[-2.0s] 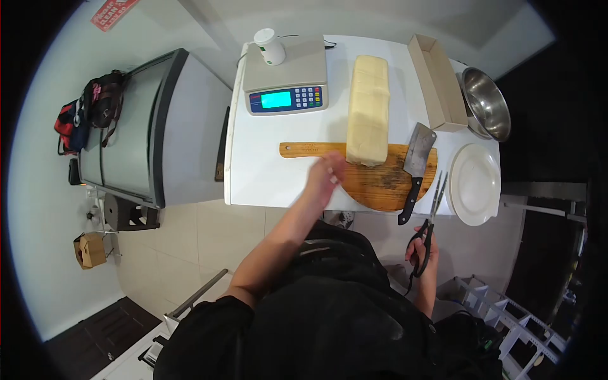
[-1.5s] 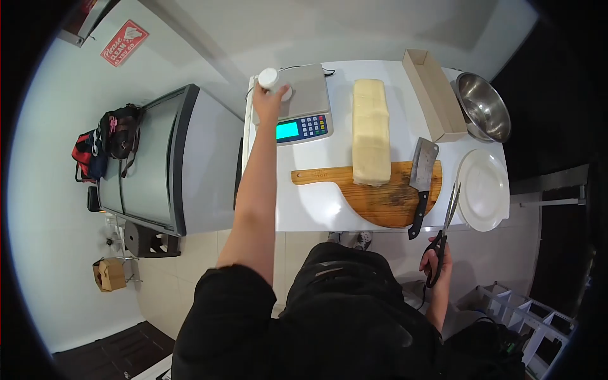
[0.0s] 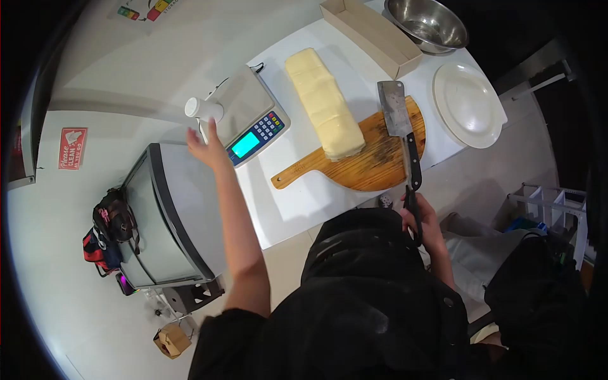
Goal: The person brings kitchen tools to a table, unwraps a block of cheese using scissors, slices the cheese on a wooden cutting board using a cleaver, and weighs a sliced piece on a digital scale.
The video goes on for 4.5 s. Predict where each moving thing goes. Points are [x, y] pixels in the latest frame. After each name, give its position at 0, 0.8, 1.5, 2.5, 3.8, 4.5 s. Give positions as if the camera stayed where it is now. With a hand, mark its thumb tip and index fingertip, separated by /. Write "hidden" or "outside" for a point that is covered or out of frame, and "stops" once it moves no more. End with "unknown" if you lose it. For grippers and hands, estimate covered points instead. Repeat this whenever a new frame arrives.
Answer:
black-handled scissors: [410, 195] [414, 211] [393, 211] [355, 205] [364, 213] [361, 207]
left hand: [215, 121]/[201, 125] [349, 162]/[342, 161] [348, 161]/[346, 164] [348, 157]/[344, 159] [343, 163]/[338, 163] [335, 163]/[328, 168]
right hand: [401, 210]/[402, 199] [411, 238]/[409, 226] [396, 234]/[391, 225] [358, 226]/[350, 213] [362, 238]/[357, 226] [365, 229]/[355, 222]

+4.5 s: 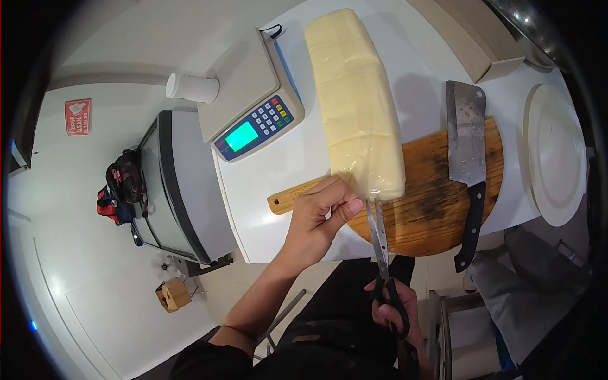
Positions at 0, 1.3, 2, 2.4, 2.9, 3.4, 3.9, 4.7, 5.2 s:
black-handled scissors: [384, 271] [368, 225] [364, 197] [360, 176] [352, 322] [426, 327] [469, 165] [465, 164] [445, 127]
left hand: [360, 204]/[348, 210] [345, 207]/[337, 211] [345, 211]/[337, 214] [338, 212]/[333, 214] [320, 205]/[318, 214] [322, 191]/[317, 190] [333, 146]/[345, 148] [351, 125]/[349, 139] [340, 129]/[353, 135]
right hand: [376, 308]/[369, 289] [351, 265]/[350, 252] [350, 233]/[348, 227] [351, 206]/[348, 206] [338, 344]/[347, 324] [398, 326]/[420, 302] [461, 208]/[461, 177] [488, 189]/[461, 188] [479, 139]/[463, 166]

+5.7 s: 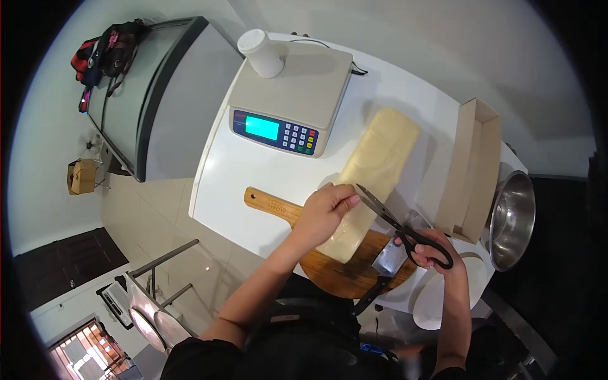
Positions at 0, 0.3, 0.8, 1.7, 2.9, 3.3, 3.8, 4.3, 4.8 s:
black-handled scissors: [401, 229] [404, 229] [401, 224] [406, 204] hidden hidden [410, 165] stops
block of cheese: [371, 179] [371, 179] [371, 179] [371, 179] [379, 216] [389, 247] [402, 263] [422, 306] [481, 217]
clear plastic wrapper: hidden hidden hidden [315, 217] [320, 276] [273, 281] [291, 231] [271, 282] [333, 331]
left hand: [358, 198]/[353, 202] [357, 202]/[354, 203] [349, 203]/[346, 205] [304, 188]/[308, 204] [353, 225]/[343, 251] [236, 181]/[239, 205] [226, 156]/[231, 165] [257, 176]/[258, 162] [325, 342]/[328, 330]
right hand: [417, 246]/[400, 243] [415, 238]/[403, 233] [405, 229]/[396, 224] [399, 230]/[410, 211] [406, 209]/[386, 181] [427, 253]/[397, 207] [432, 233]/[410, 202] [504, 352]/[527, 285] unknown

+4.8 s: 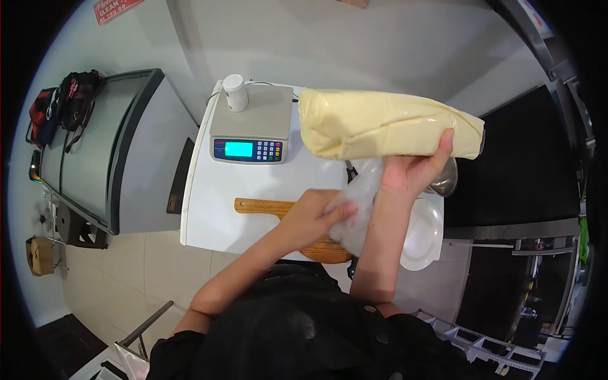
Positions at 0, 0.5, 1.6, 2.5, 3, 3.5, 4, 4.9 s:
block of cheese: [389, 124] [376, 159] [322, 164] stops
clear plastic wrapper: [356, 209] [198, 210] [257, 139] [388, 174] [393, 188] [377, 190] [373, 196] [376, 233]
left hand: [357, 212]/[352, 220] [171, 219]/[183, 225] [211, 128]/[229, 144] [375, 171]/[368, 171] [405, 185]/[404, 192] [432, 174]/[418, 167] [403, 214]/[392, 189] [400, 213]/[399, 206]
right hand: [452, 132]/[442, 112] [405, 132]/[394, 125] [307, 169]/[338, 144] [429, 193]/[422, 191] [446, 205]/[446, 195] [414, 222]/[419, 197] [412, 216]/[421, 192] [431, 238]/[419, 222]

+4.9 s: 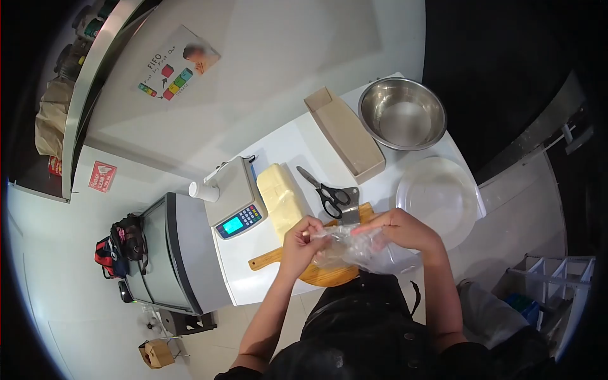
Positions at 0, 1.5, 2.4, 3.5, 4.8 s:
block of cheese: [283, 201] [286, 222] [290, 218] [288, 237] [330, 221]
clear plastic wrapper: [359, 249] [342, 128] stops
black-handled cleaver: [351, 211] [353, 234] [286, 191] [307, 190] [371, 172]
left hand: [329, 239]/[328, 231] [265, 213]/[275, 219] [273, 204]/[282, 217] [264, 229]/[281, 224] [188, 355]/[204, 334]
right hand: [382, 247]/[355, 238] [360, 267]/[366, 252] [278, 199]/[282, 202] [307, 202]/[311, 201] [376, 206]/[374, 200]

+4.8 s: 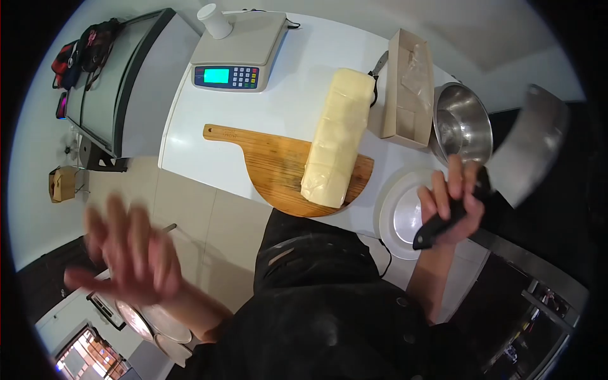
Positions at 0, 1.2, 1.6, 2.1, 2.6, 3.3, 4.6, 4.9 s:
small white plastic bottle: [215, 21] [215, 21] [215, 21] [215, 21] [215, 21] [330, 17] [336, 42] [336, 42]
block of cheese: [338, 137] [338, 137] [338, 137] [338, 137] [338, 137] [338, 137] [333, 156] [316, 175]
black-handled cleaver: [503, 169] outside outside outside [120, 293] [423, 310] [365, 130] [380, 155]

